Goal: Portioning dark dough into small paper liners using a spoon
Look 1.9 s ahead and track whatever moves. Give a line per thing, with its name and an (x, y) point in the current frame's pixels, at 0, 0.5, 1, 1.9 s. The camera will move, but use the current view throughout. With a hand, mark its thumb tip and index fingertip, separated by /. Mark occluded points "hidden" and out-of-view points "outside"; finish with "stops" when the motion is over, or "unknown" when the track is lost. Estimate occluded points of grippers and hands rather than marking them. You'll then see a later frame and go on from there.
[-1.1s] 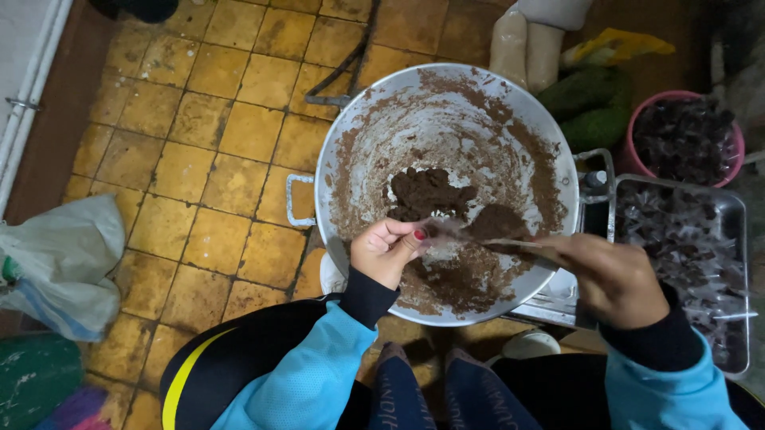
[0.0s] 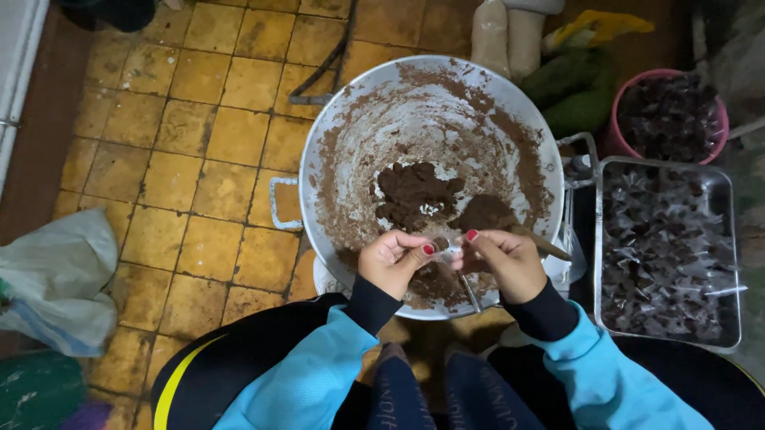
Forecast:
left hand: (427, 250)/(425, 245) (432, 254)/(431, 250) (434, 260)/(434, 257) (432, 258)/(437, 242)
right hand: (478, 236)/(461, 243) (471, 251)/(458, 239) (468, 256)/(457, 252) (448, 280)/(446, 245)

